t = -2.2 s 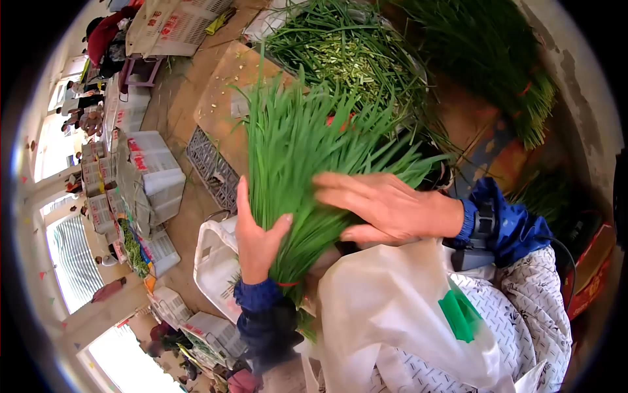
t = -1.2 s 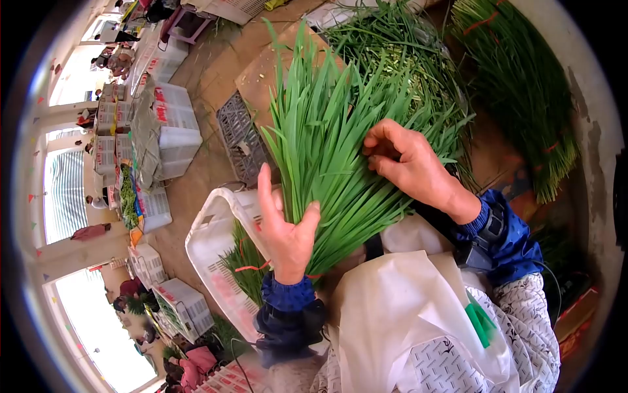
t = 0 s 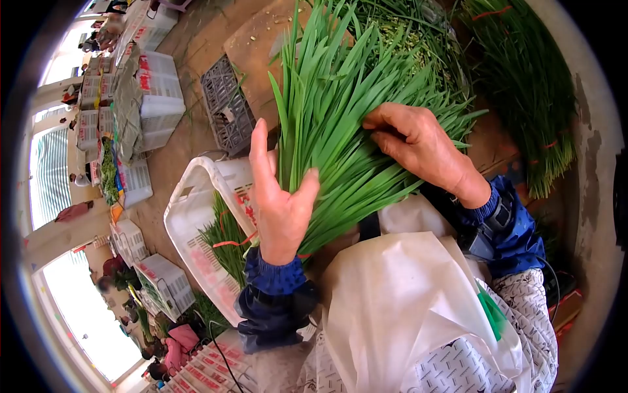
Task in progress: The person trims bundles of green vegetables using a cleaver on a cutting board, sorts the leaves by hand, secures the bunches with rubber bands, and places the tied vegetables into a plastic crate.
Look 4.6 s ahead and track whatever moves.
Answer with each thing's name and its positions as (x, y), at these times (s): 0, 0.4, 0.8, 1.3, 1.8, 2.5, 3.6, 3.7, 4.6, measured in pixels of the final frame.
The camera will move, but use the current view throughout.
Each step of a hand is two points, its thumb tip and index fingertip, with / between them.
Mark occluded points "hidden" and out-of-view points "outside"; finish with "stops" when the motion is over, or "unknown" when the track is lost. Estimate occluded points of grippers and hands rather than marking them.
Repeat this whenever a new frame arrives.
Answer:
tied bundle of green chives: (339, 147) (341, 149) (351, 140) (440, 129) (396, 141) (382, 133) (328, 143) (322, 153) (279, 109)
left hand: (309, 172)/(258, 120) (312, 174)/(264, 124) (307, 168)/(265, 119) (338, 261)/(336, 218) (353, 216)/(327, 126) (351, 169)/(320, 93) (291, 132)/(259, 93) (272, 148)/(239, 100) (243, 230)/(240, 143)
right hand: (378, 137)/(369, 123) (365, 145)/(370, 137) (494, 69)/(495, 59) (456, 129)/(455, 109) (512, 145)/(522, 130) (484, 160)/(490, 144) (382, 198)/(367, 158) (378, 198)/(351, 165) (312, 163)/(252, 70)

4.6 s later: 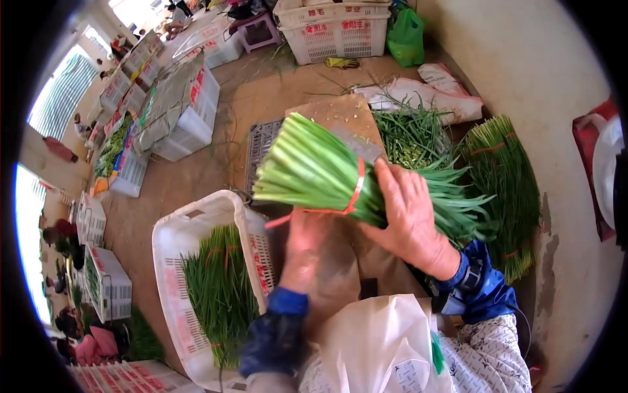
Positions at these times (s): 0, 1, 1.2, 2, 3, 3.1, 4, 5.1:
tied bundle of green chives: (368, 187) (345, 208) (373, 202) (367, 234) (365, 227) (367, 229) (360, 229) (375, 225)
left hand: (315, 250)/(310, 196) (374, 247)/(351, 198) (389, 234)/(373, 178) (359, 270)/(332, 211) (341, 262)/(342, 209) (342, 262)/(345, 209) (346, 260)/(351, 208) (364, 252)/(363, 208)
right hand: (368, 225)/(377, 161) (363, 265)/(383, 171) (370, 267)/(408, 150) (382, 284)/(391, 216) (402, 216)/(401, 211) (403, 214)/(404, 210) (407, 208)/(403, 196) (402, 234)/(417, 223)

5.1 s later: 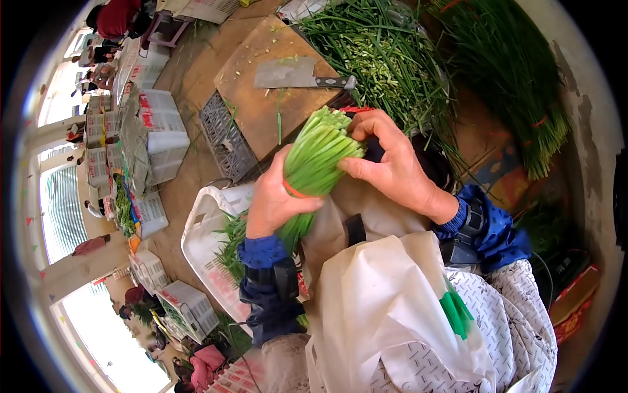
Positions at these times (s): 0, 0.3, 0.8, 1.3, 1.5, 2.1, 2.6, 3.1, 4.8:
tied bundle of green chives: (312, 167) (314, 166) (316, 166) (300, 166) (296, 167) (236, 220) (212, 321) (228, 268) hidden
left hand: (321, 200)/(300, 147) (321, 199)/(297, 148) (322, 204)/(297, 148) (302, 210)/(285, 150) (295, 210)/(283, 156) (254, 259)/(227, 205) (215, 313)/(200, 305) (228, 251)/(211, 254) (224, 245)/(204, 242)
right hand: (346, 166)/(363, 142) (349, 168)/(366, 156) (363, 146)/(372, 142) (539, 81)/(534, 78) (461, 122)/(470, 100) (224, 168)/(211, 152) (270, 154)/(270, 156) (357, 91)/(358, 92) (530, 131)/(546, 111)

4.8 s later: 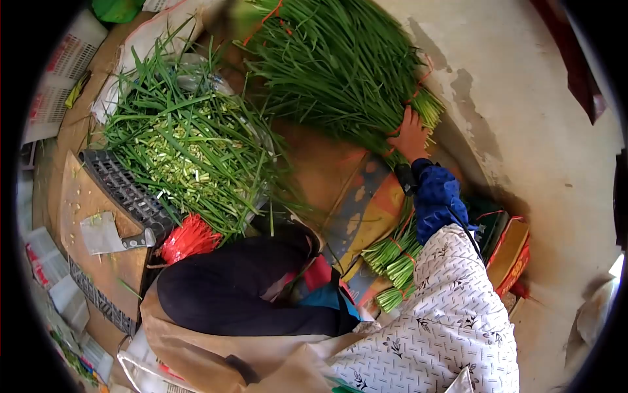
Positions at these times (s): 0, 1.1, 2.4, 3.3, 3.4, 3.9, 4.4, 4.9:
tied bundle of green chives: (343, 103) hidden (113, 336) (119, 327) (123, 325) (121, 328) (117, 332) (111, 333)
steel cleaver with black handle: (110, 235) (106, 234) (111, 224) (98, 229) (101, 221) (99, 221) (116, 237) (107, 220)
right hand: (390, 139)/(406, 107) (122, 272)/(110, 257) (132, 280)/(133, 274) (108, 269)/(111, 263) (114, 258)/(118, 250) (113, 256)/(116, 245) (131, 270)/(130, 261) (122, 241)/(126, 234)

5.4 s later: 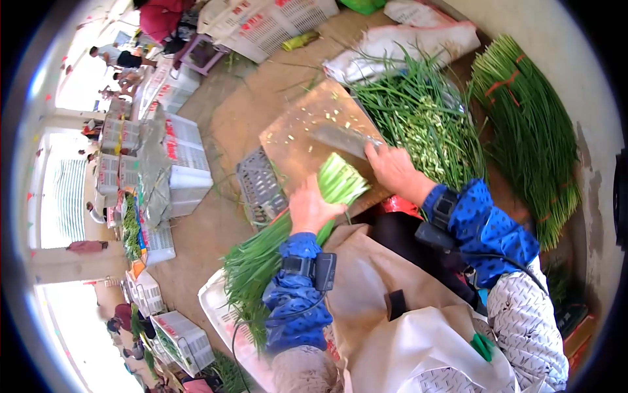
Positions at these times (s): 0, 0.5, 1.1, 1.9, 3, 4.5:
tied bundle of green chives: (275, 236) (276, 247) (275, 252) (268, 253) (424, 291) (382, 262)
steel cleaver with black handle: (345, 140) (350, 152) stops
left hand: (343, 205)/(318, 178) (349, 212)/(321, 183) (349, 207)/(321, 184) (344, 210)/(318, 173) (322, 323)/(299, 284) (357, 281)/(326, 235)
right hand: (377, 162)/(370, 144) (359, 190)/(360, 186) (350, 187)/(356, 177) (368, 175)/(373, 154) (403, 351)/(407, 342) (428, 226)/(426, 214)

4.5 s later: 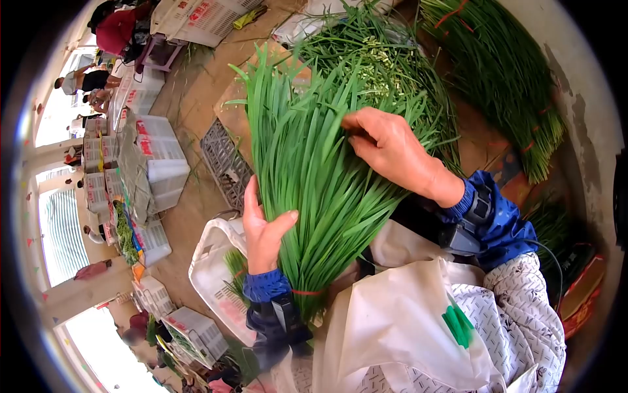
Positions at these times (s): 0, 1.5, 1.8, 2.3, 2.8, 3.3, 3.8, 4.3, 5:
tied bundle of green chives: (314, 187) (348, 185) (332, 188) (341, 189) (350, 175) (341, 178) (340, 170) (349, 163) (339, 175)
left hand: (293, 212)/(259, 173) (325, 217)/(297, 167) (285, 221)/(265, 185) (289, 211)/(248, 172) (357, 228)/(365, 203) (359, 226)/(372, 209) (354, 226)/(371, 206) (357, 228)/(372, 208) (288, 209)/(252, 168)
right hand: (354, 139)/(348, 126) (433, 140)/(426, 114) (379, 262)/(363, 229) (385, 260)/(368, 231) (431, 209)/(428, 200) (409, 163)/(403, 152) (407, 163)/(408, 159) (413, 141)/(415, 135) (447, 78)/(440, 68)

